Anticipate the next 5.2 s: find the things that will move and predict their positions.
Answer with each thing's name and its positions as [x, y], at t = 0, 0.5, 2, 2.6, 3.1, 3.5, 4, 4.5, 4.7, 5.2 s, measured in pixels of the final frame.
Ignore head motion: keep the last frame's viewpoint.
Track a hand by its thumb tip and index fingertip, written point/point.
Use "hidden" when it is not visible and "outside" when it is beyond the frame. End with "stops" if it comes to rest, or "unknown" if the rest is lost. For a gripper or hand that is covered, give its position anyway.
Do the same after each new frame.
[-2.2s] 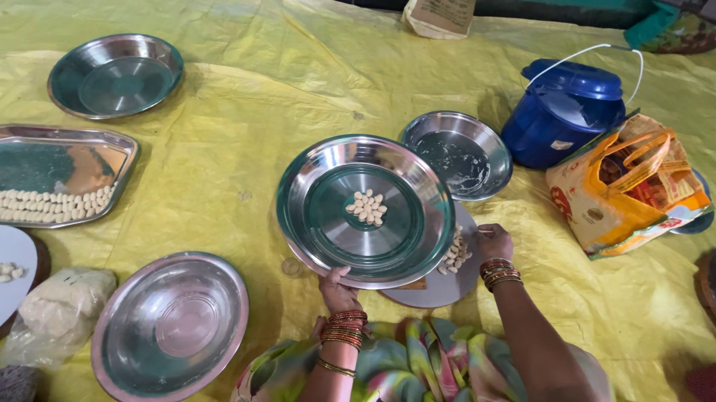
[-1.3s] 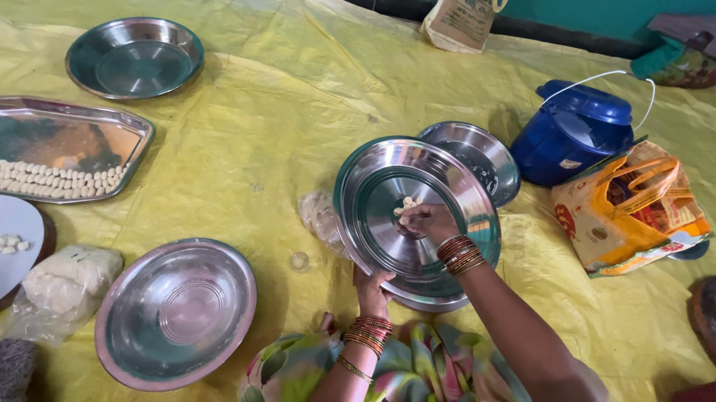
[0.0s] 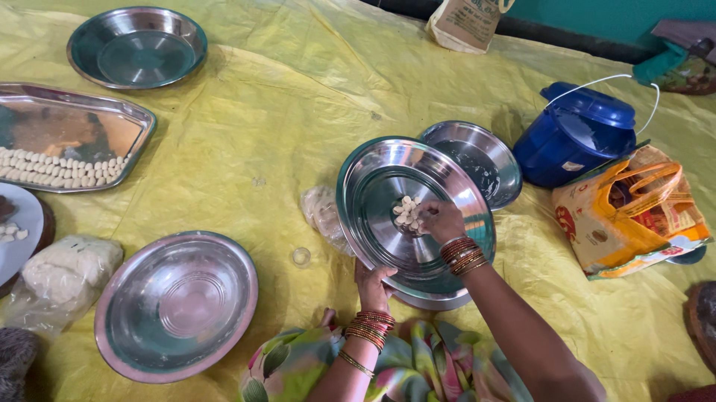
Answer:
large round steel plate: [415, 219] [415, 221] [416, 221] [382, 211] [379, 212] [389, 212] [409, 219] stops
left hand: [390, 268]/[367, 247] [391, 269]/[367, 249] [391, 271]/[375, 248] [369, 274]/[350, 254] [367, 275]/[348, 252] [376, 274]/[351, 250] [386, 275]/[363, 247] stops
right hand: [420, 213]/[419, 212] [411, 221]/[407, 218] [410, 227]/[415, 216] [483, 250]/[481, 244] [475, 262]/[481, 264] [505, 229]/[502, 223] [414, 225]/[408, 222] [406, 228]/[401, 224] stops

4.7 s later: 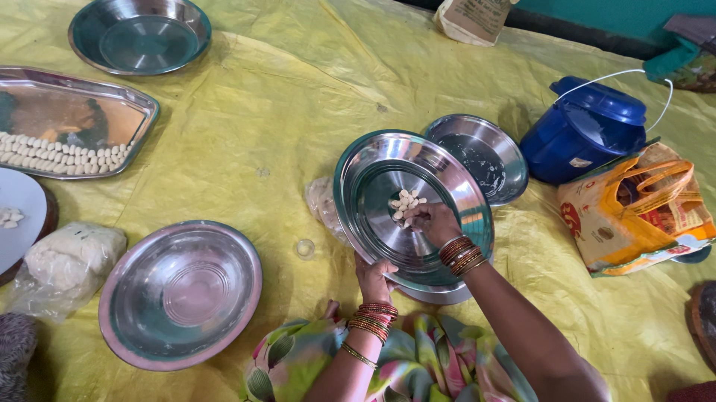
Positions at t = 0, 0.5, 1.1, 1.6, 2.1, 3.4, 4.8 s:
large round steel plate: [414, 212] [413, 213] [411, 211] [398, 201] [400, 202] [429, 222] [425, 213]
small oval dough piece: hidden hidden hidden hidden hidden [446, 236] [427, 231]
left hand: [391, 267]/[369, 240] [391, 268]/[369, 239] [389, 266]/[367, 240] [379, 264]/[362, 240] [379, 266]/[363, 245] [392, 277]/[385, 263] [400, 282]/[394, 265]
right hand: [412, 220]/[407, 216] [411, 221]/[410, 215] [433, 207]/[430, 200] [485, 251]/[484, 241] [473, 260]/[481, 255] [455, 236]/[449, 231] [434, 236]/[434, 231]

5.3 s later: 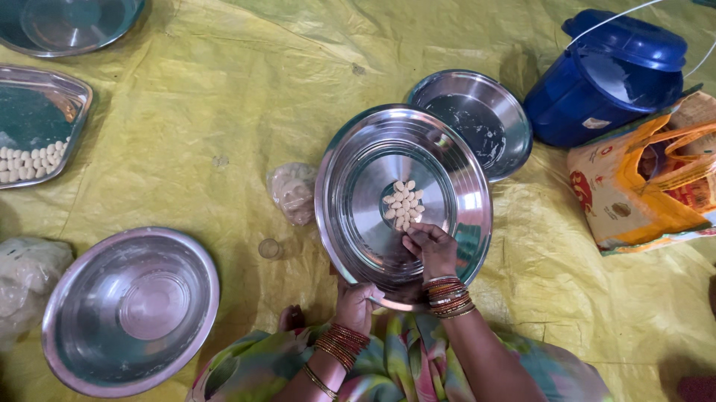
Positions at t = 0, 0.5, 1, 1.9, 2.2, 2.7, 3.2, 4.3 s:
large round steel plate: [403, 207] [378, 195] [352, 193] [360, 199] [386, 211] [398, 215] stops
small oval dough piece: hidden hidden hidden [474, 219] [432, 219] [415, 226] [413, 228] [405, 228]
left hand: [373, 288]/[370, 271] [354, 277]/[344, 251] [337, 272]/[322, 245] [345, 278]/[325, 247] [357, 288]/[346, 262] [361, 289]/[355, 268] [362, 289]/[356, 269] [360, 289]/[351, 265]
right hand: [414, 230]/[413, 225] [498, 212]/[495, 206] [475, 230]/[479, 227] [480, 222]/[480, 216] [444, 221]/[441, 217] [426, 226]/[422, 224] [422, 230]/[420, 226] [410, 236]/[408, 223]

